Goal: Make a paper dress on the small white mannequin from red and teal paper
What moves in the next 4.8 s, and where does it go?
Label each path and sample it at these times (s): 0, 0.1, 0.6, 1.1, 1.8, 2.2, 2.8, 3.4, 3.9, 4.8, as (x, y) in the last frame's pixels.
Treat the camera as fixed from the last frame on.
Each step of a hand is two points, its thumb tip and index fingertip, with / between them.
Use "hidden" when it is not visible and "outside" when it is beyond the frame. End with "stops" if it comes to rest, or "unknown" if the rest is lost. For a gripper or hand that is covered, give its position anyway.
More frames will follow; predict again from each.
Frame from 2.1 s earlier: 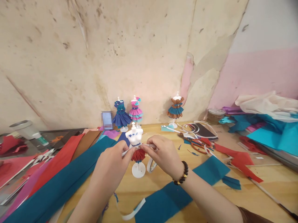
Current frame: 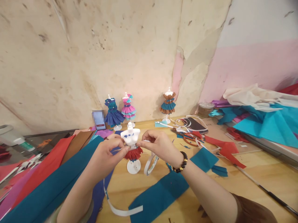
small white mannequin with red and teal skirt: (132, 147) (132, 148) (132, 152) (131, 165) (139, 177) (141, 159) (140, 148) (140, 146) (138, 144) (132, 143)
roll of white double-sided tape: (151, 164) (153, 165) (151, 166) (153, 170) (159, 184) (156, 185) (151, 179) stops
long white strip of tape backing: (114, 209) (114, 210) (113, 213) (109, 208) (114, 220) outside (133, 210) (154, 191) (144, 193) (156, 188)
left hand: (128, 146)/(123, 156) (128, 146)/(123, 156) (127, 150)/(120, 160) (128, 155)/(121, 164) (132, 162)/(127, 167) (132, 151)/(124, 160) (134, 151)/(124, 168) (140, 145)/(141, 144) (140, 146)/(131, 130) (132, 147)/(133, 128)
right hand: (136, 143)/(143, 145) (136, 144)/(140, 142) (137, 147)/(134, 148) (137, 156)/(137, 158) (146, 171)/(139, 161) (142, 158)/(140, 148) (138, 145)/(144, 137) (138, 143)/(143, 135) (137, 146)/(141, 137) (136, 151)/(138, 145)

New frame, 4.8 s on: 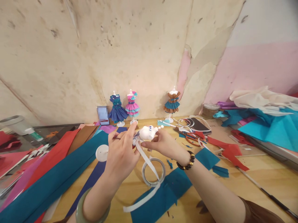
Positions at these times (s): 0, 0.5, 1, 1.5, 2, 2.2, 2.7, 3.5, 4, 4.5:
small white mannequin with red and teal skirt: (136, 138) (133, 137) (127, 137) (130, 143) (131, 146) (132, 147) (137, 147) (138, 143) stops
long white strip of tape backing: (158, 180) (157, 181) (152, 180) (150, 179) (151, 180) (149, 181) (149, 181) (147, 184) (168, 174) (172, 180)
left hand: (135, 141)/(138, 123) (132, 139)/(135, 134) (128, 139)/(129, 132) (134, 140)/(130, 134) (136, 140)/(132, 135) (136, 140)/(133, 135) (140, 140)/(136, 134) (139, 141)/(140, 138) (168, 190)/(173, 188) (138, 141)/(136, 133)
right hand: (139, 145)/(141, 140) (137, 145)/(135, 140) (136, 144)/(138, 143) (136, 141)/(142, 145) (137, 141)/(144, 144) (137, 141)/(144, 144) (139, 141)/(146, 145) (140, 139)/(144, 143) (142, 134)/(146, 143) (140, 137)/(144, 143)

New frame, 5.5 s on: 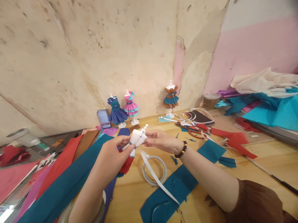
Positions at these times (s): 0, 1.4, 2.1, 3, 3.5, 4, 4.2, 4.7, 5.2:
small white mannequin with red and teal skirt: (130, 151) (122, 148) (127, 150) (131, 159) (129, 160) (132, 156) (136, 152) (128, 150) (122, 151)
roll of white double-sided tape: (155, 170) (157, 168) (159, 162) (165, 159) (165, 161) (160, 164) (163, 163) (161, 160) (156, 173)
long white strip of tape backing: (162, 185) (169, 181) (170, 184) (171, 191) (169, 191) (166, 186) (164, 181) (163, 178) (154, 186)
left hand: (135, 145)/(136, 140) (129, 140)/(124, 134) (132, 139)/(131, 135) unknown
right hand: (146, 142)/(136, 137) (139, 147)/(143, 152) (140, 146)/(147, 148) (137, 152)/(142, 154) (137, 150)/(135, 152) (139, 148)/(135, 150) (142, 143)/(140, 148) (141, 136)/(144, 134) (137, 141)/(138, 147)

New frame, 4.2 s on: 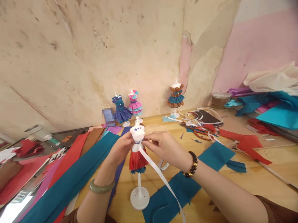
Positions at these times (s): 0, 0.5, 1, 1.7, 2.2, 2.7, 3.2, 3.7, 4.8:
small white mannequin with red and teal skirt: (137, 151) (130, 149) (124, 150) (127, 149) (129, 152) (130, 151) (128, 150) (127, 149) (126, 148)
roll of white double-sided tape: (164, 163) (165, 159) (160, 170) (159, 167) stops
long white strip of tape backing: (165, 181) (164, 178) (154, 185) (153, 190) (157, 195) (173, 194) (167, 197) (169, 201) (167, 202)
black metal thread snips: (215, 206) (215, 206) (215, 206) (215, 206) (215, 206) (215, 206) (215, 206) hidden (148, 151)
left hand: (136, 140)/(142, 131) (137, 143)/(142, 133) (133, 146)/(136, 138) (134, 145)/(139, 141) (135, 146)/(143, 136) (136, 147)/(145, 141) (139, 146)/(144, 141) (136, 146)/(141, 138) (134, 145)/(142, 138)
right hand: (144, 142)/(142, 147) (144, 135)/(146, 133) (139, 140)/(140, 146) (146, 140)/(147, 141) (135, 163)/(144, 166) (150, 172)/(155, 176) (191, 153)/(188, 152) unknown

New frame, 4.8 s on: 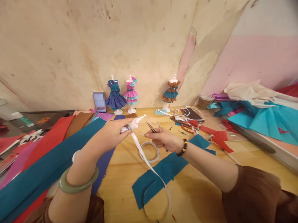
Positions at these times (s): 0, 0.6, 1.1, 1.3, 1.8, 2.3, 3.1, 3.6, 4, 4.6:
small white mannequin with red and teal skirt: (123, 131) (124, 132) (124, 129) (124, 129) (124, 129) (124, 129) (124, 131) (133, 134) (128, 132) (131, 134)
long white strip of tape backing: (159, 177) (165, 174) (176, 172) (177, 172) (180, 171) (181, 172) (182, 175) (182, 179) (175, 179) (170, 182)
black metal thread snips: (153, 129) (144, 140) (148, 134) (148, 130) (144, 128) (142, 128) (143, 128) (149, 129) (150, 131) (154, 135)
left hand: (132, 129)/(139, 123) (131, 131)/(135, 124) (133, 130)/(136, 123) (132, 130)/(135, 122) (131, 130)/(135, 122) (131, 131)/(135, 122) (131, 125)/(133, 117) (134, 127)/(140, 121) (128, 124)/(135, 118) (133, 126)/(138, 119)
right hand: (143, 136)/(147, 138) (138, 148)/(143, 149) (143, 136)/(146, 137) (144, 132)/(148, 136) (141, 130)/(141, 133) (137, 131)/(137, 133) (141, 128)/(143, 132) (143, 125)/(151, 134) (149, 128)/(157, 138) (152, 132)/(159, 140)

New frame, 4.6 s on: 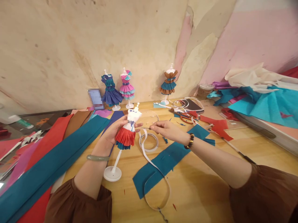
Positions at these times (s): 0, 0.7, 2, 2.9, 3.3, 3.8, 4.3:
small white mannequin with red and teal skirt: (128, 129) (128, 127) (127, 128) (126, 127) (125, 127) (123, 125) (122, 123)
roll of white double-sided tape: (149, 142) (149, 142) (149, 142) (149, 142) (149, 142) (147, 141) (159, 135)
long white strip of tape backing: (162, 174) (160, 175) (154, 176) (188, 132) (188, 107) (188, 107) hidden
black metal thread snips: (150, 128) (150, 128) (172, 174) (198, 172) stops
left hand: (129, 122)/(135, 114) (129, 122)/(135, 115) (127, 121)/(132, 115) (126, 120)/(132, 115) (125, 120)/(130, 115) (121, 118)/(125, 114) (118, 115)/(123, 113)
right hand: (149, 126)/(157, 133) (151, 128)/(152, 133) (177, 172)/(176, 174) (185, 117)/(188, 121) (162, 130)/(162, 128) (153, 146)/(153, 148) (169, 140)/(170, 143)

